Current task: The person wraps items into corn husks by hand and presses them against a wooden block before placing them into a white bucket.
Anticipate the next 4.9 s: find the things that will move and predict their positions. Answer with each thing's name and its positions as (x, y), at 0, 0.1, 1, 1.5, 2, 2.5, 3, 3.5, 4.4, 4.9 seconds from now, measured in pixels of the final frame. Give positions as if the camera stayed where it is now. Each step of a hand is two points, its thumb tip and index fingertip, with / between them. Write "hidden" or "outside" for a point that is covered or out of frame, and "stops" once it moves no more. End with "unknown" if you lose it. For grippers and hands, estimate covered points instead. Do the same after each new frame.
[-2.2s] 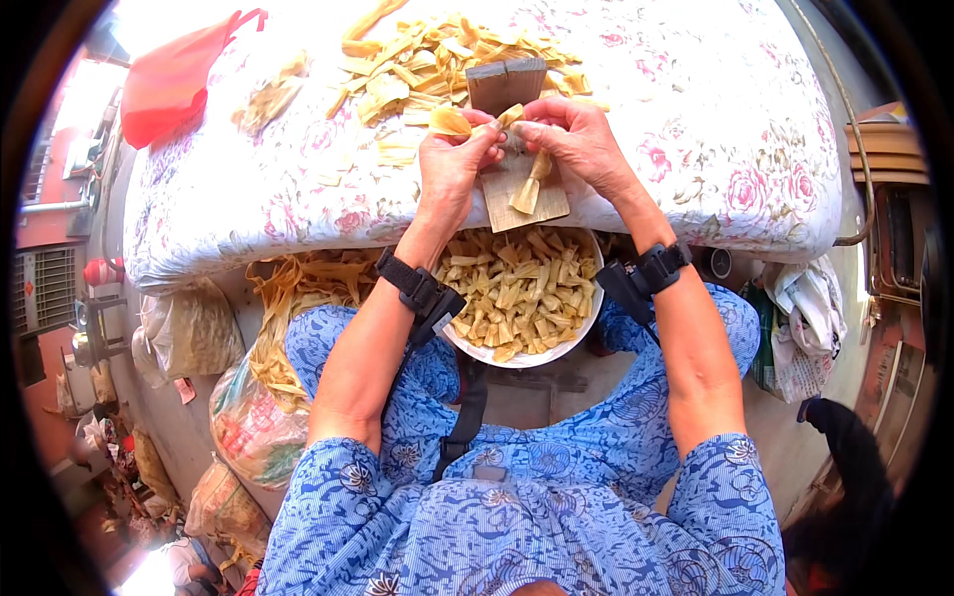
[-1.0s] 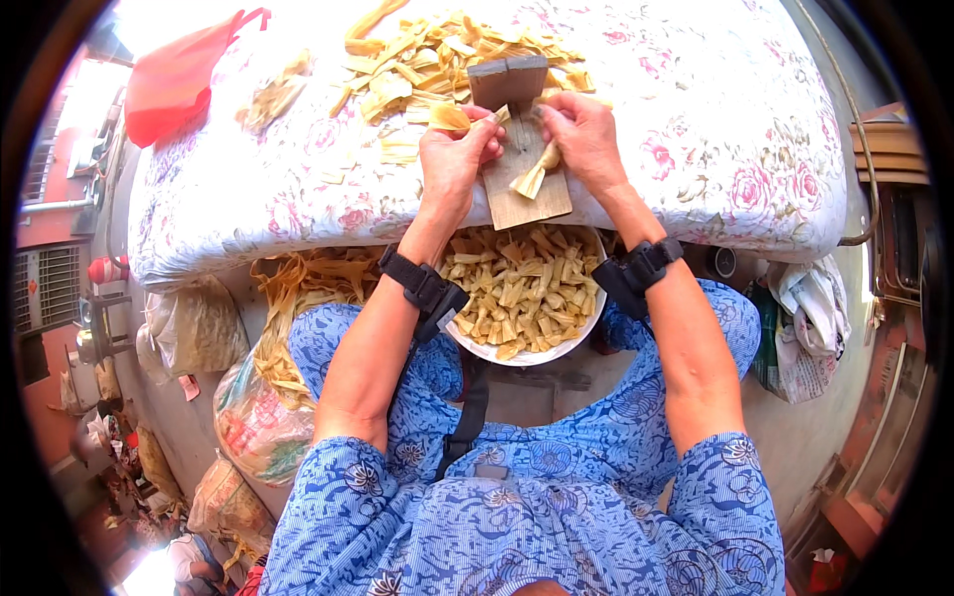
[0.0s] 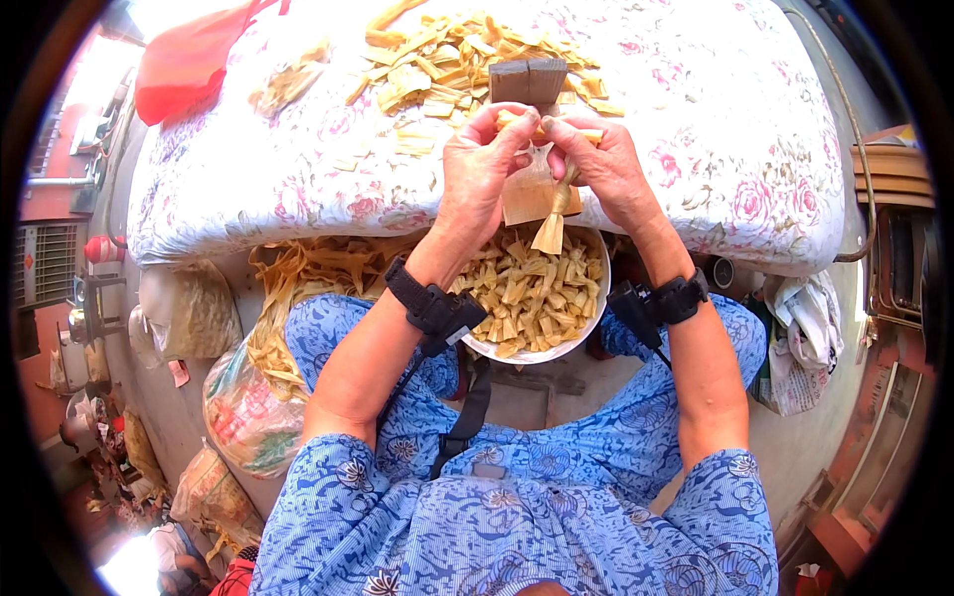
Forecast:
short knotted yellow husk strip: (560, 179) (562, 178) (556, 160) (571, 237) hidden hidden hidden hidden hidden hidden
long yellow husk strip: hidden hidden hidden hidden hidden hidden (335, 251) (260, 269) (570, 298) (503, 252)
left hand: (527, 123)/(535, 119) (524, 121)/(528, 115) (521, 119)/(520, 115) (454, 123)/(458, 115) (290, 229)/(302, 223) (409, 256)/(400, 229) (323, 259)/(333, 247) (181, 180)/(223, 125) (507, 307)/(530, 250) (520, 233)/(529, 216)
right hand: (552, 126)/(540, 145) (552, 123)/(543, 138) (549, 114)/(551, 120) (564, 193)/(559, 195) (557, 266)/(560, 261) (534, 298)/(536, 292) (508, 295)/(509, 286) (348, 223)/(348, 121) (606, 243)/(599, 233) (584, 242)/(579, 242)

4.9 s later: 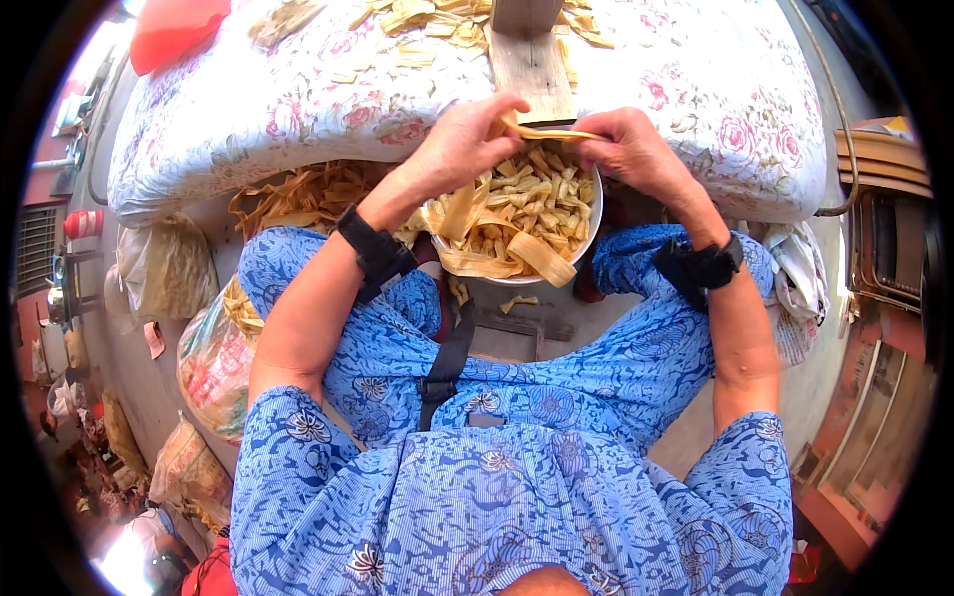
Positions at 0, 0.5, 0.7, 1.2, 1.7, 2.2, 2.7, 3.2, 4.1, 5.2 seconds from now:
long yellow husk strip: (499, 156) (527, 120) (542, 124) (525, 116) (522, 117) (553, 125) (545, 86) (533, 84) (538, 57) (536, 86)
left hand: (517, 136)/(526, 122) (537, 136)/(527, 145) (533, 140)/(528, 153) (521, 109)/(516, 108) (513, 108)/(507, 106) (565, 124)/(568, 141) (527, 70)/(544, 79) (538, 76)/(534, 93) (523, 58)/(526, 77) (530, 104)/(527, 106)
right hand: (581, 148)/(575, 150) (584, 100)/(591, 120) (597, 90)/(602, 112) (572, 101)/(588, 106) (565, 106)/(585, 114) (549, 114)/(542, 118) (554, 85)/(559, 76) (549, 82)/(547, 79) (575, 45)/(577, 52) (576, 85)/(572, 84)

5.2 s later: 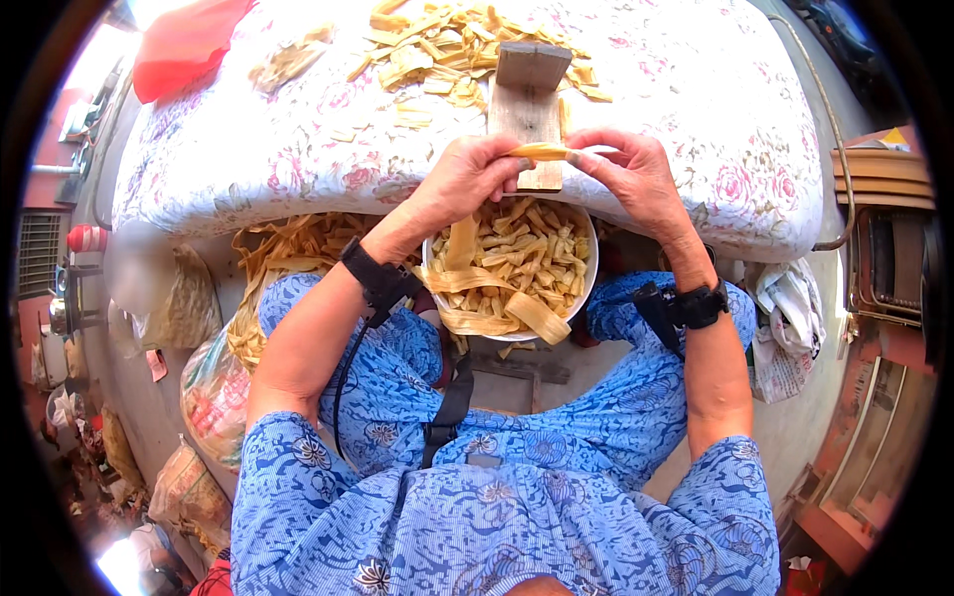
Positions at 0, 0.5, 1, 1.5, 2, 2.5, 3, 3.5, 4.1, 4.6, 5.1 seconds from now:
long yellow husk strip: (534, 152) (533, 187) (528, 188) (537, 161) (557, 150) (542, 154) (467, 183) (544, 190) (531, 186) (530, 161) (529, 170)
left hand: (527, 170)/(525, 170) (527, 156)/(527, 172) (553, 200)/(560, 212) (543, 164)/(536, 172) (535, 154)/(547, 171) (519, 158)/(521, 176) (496, 103)/(494, 109) (559, 197)/(545, 180) (540, 188)/(545, 204) (516, 151)/(528, 157) (526, 154)/(528, 161)
right hand: (573, 152)/(570, 149) (540, 205)/(523, 215) (528, 191)/(518, 174) (539, 179)/(536, 177) (594, 126)/(585, 120) (566, 135)/(568, 142) (546, 104)/(551, 113) (550, 149)/(555, 166) (526, 181)/(515, 179) (536, 167)/(534, 158) (545, 163)/(540, 167)

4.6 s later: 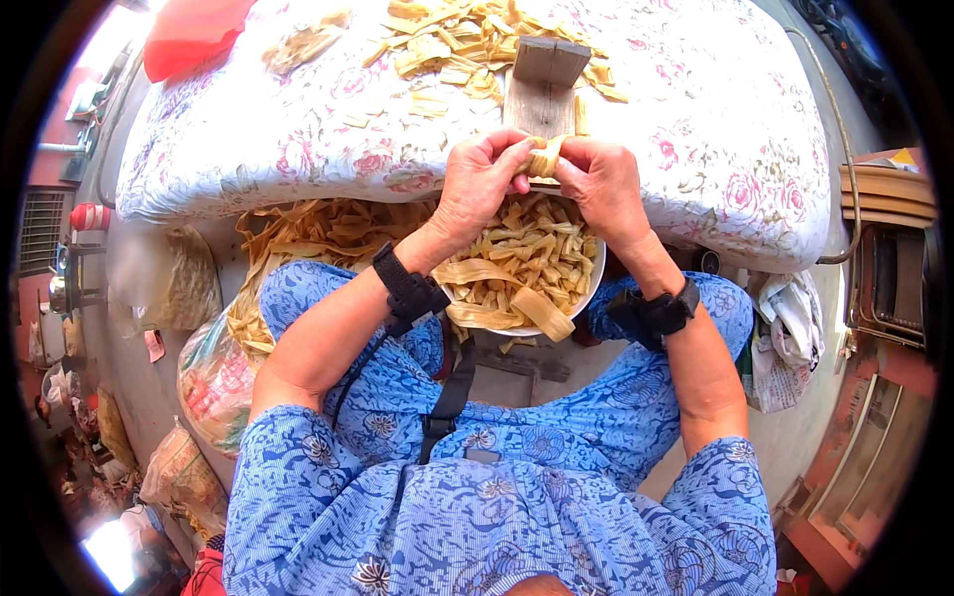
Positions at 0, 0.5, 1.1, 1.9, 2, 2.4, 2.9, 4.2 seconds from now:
long yellow husk strip: (543, 156) (541, 165) (540, 163) (540, 156) (538, 143) (539, 94) (549, 207) (539, 168)
left hand: (530, 145)/(541, 152) (539, 149)/(541, 156) (519, 148)/(529, 160) (525, 157)/(529, 174) (522, 147)/(525, 164) (519, 92)/(517, 101) (565, 185)/(561, 173) (532, 150)/(533, 159)
right hand: (549, 163)/(547, 154) (559, 159)/(553, 162) (564, 150)/(569, 175) (561, 141)/(559, 146) (573, 128)/(569, 132) (564, 94)/(564, 98) (568, 143)/(569, 162) (538, 170)/(536, 166)

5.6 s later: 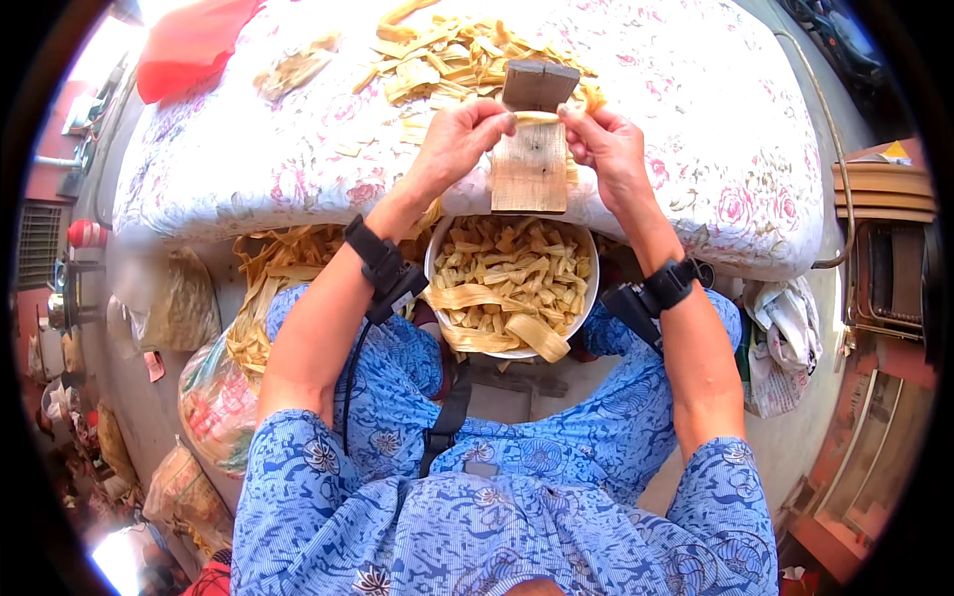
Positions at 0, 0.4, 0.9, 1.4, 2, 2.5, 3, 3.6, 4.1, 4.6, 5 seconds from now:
long yellow husk strip: (531, 116) (519, 141) (543, 203) (552, 196) (548, 186) (536, 182) (547, 176) (542, 192) (537, 138) (507, 107) (513, 104)
left hand: (512, 122)/(515, 136) (510, 143)/(510, 147) (535, 219)/(533, 201) (547, 213)/(553, 229) (533, 182)/(548, 195) (543, 185)/(533, 183) (523, 192)/(533, 203) (510, 203)/(512, 218) (512, 147)/(512, 164) (501, 114)/(503, 120) (532, 121)/(528, 115)
right hand: (565, 114)/(568, 121) (556, 169)/(568, 164) (560, 171)/(561, 186) (543, 200)/(527, 188) (549, 192)/(553, 169) (547, 190)/(541, 188) (569, 166)/(562, 161) (570, 170)/(577, 182) (570, 124)/(576, 137) (565, 111)/(568, 125) (560, 108)/(560, 122)

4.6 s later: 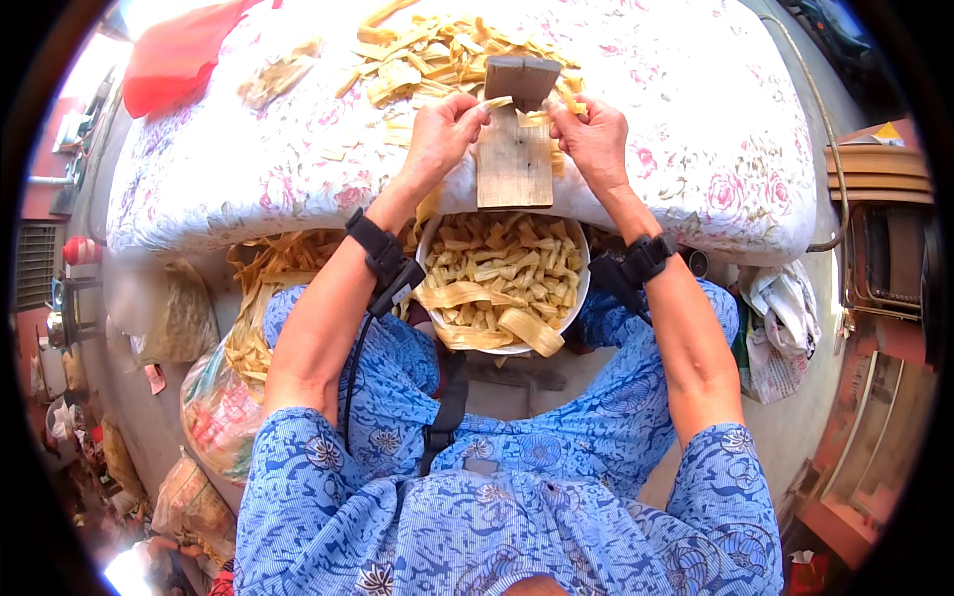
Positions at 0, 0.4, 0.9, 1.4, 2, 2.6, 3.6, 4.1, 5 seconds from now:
long yellow husk strip: (492, 104) (497, 101) (495, 101) (489, 136) (535, 191) (528, 184) (525, 178) (531, 181) (525, 175)
small yellow husk knot: (549, 116) (537, 119) (527, 124) hidden hidden hidden hidden hidden hidden
left hand: (486, 112)/(489, 118) (517, 117)/(513, 112) (509, 114)/(510, 113) (500, 155)/(504, 165) (517, 199)/(518, 196) (500, 167)/(507, 197) (524, 180)/(527, 186) (512, 191)/(521, 209) (500, 178)/(500, 196)
right hand: (550, 106)/(554, 120) (545, 103)/(546, 117) (535, 114)/(538, 122) (540, 217)/(543, 195) (541, 164)/(547, 172) (547, 208)/(497, 222) (526, 186)/(527, 186) (554, 159)/(552, 164) (550, 157)/(553, 164)

